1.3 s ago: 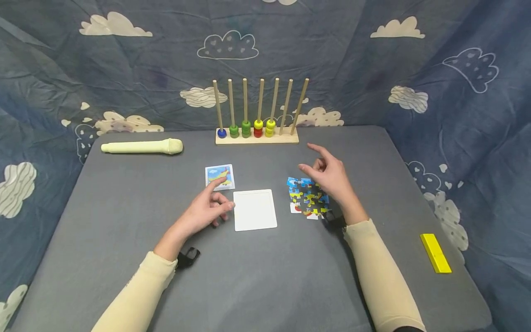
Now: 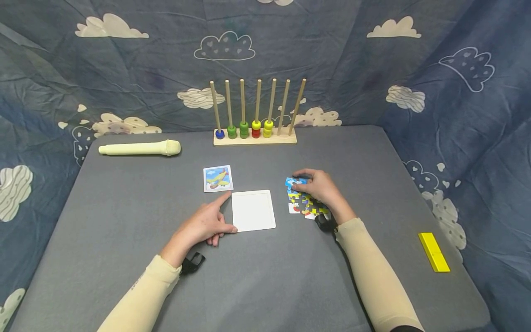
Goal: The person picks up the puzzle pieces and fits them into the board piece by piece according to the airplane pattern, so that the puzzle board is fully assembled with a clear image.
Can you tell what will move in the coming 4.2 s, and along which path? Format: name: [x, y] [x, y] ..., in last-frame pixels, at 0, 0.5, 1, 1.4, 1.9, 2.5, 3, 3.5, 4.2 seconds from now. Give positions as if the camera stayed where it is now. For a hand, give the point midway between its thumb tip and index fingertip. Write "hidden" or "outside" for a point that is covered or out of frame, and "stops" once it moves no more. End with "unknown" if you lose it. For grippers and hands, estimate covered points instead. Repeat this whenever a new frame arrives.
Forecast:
blue corner puzzle piece with cloud: [291, 182] [291, 181] [291, 182] [288, 180] [250, 198] [244, 204] stops
right hand: [299, 180] [300, 181] [301, 182] [298, 181] [262, 196] [255, 201] [253, 202] [266, 188] [316, 179]

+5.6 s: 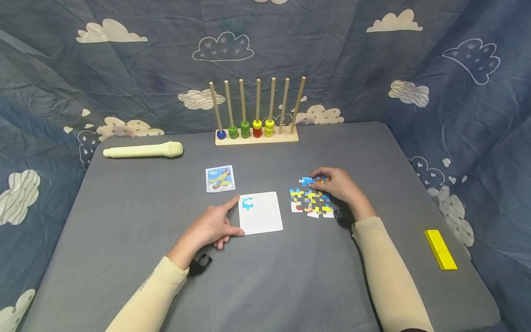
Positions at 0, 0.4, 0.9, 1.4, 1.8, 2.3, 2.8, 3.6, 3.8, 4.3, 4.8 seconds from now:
blue sky edge puzzle piece: [307, 181] [306, 181] [284, 182] [260, 198] stops
right hand: [318, 181] [317, 182] [297, 183] [270, 198] [269, 200] [267, 200] [266, 201] [291, 178] [317, 172] [332, 178] [331, 180]

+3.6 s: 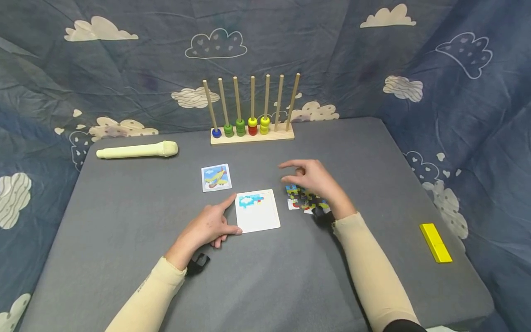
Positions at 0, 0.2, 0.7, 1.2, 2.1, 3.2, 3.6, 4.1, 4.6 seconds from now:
corner puzzle piece with red tail: [318, 178] [318, 178] [318, 178] [318, 178] [318, 178] [286, 185] [267, 199] stops
right hand: [287, 175] [313, 169] [328, 175] [327, 177] [327, 178] [295, 185] [276, 197] stops

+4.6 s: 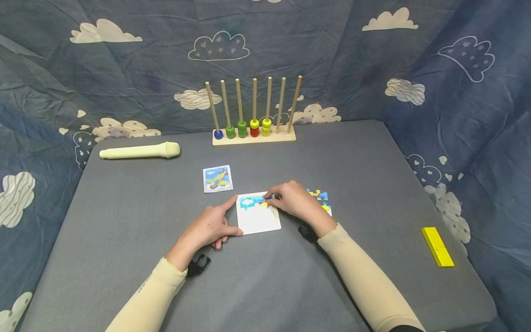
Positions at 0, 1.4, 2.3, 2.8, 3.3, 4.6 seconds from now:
blue and yellow wing puzzle piece: [294, 193] [294, 193] [294, 192] [294, 192] [294, 192] [247, 211]
right hand: [273, 201] [304, 187] [303, 192] [303, 192] [303, 192] [257, 212]

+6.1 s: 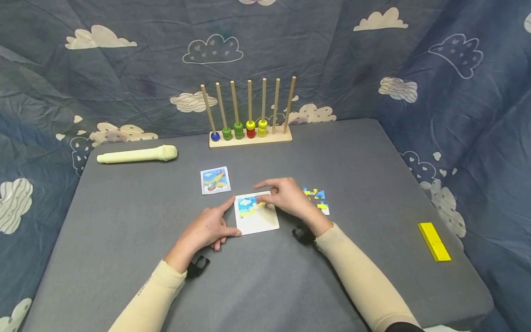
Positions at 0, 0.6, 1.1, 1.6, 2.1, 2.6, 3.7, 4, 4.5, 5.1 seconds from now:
yellow fuselage puzzle piece: [308, 193] [308, 193] [306, 193] [306, 194] [306, 194] [306, 194] [258, 211] stops
right hand: [264, 194] [314, 187] [314, 193] [314, 194] [315, 195] [316, 195] [268, 210] [268, 210] [267, 210] [263, 211]

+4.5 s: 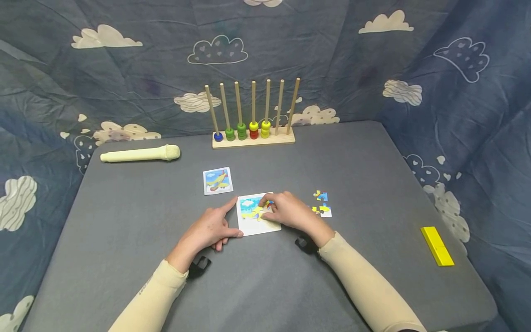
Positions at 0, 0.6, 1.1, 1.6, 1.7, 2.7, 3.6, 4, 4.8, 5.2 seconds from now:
blue edge puzzle piece with yellow tabs: [322, 196] [322, 196] [322, 196] [322, 196] [322, 196] [322, 196] [322, 196] [322, 196] [272, 210] [271, 210]
right hand: [269, 211] [265, 212] [268, 204] [310, 178] [314, 178] [332, 194] [332, 196] [331, 196] [280, 209] [279, 210]

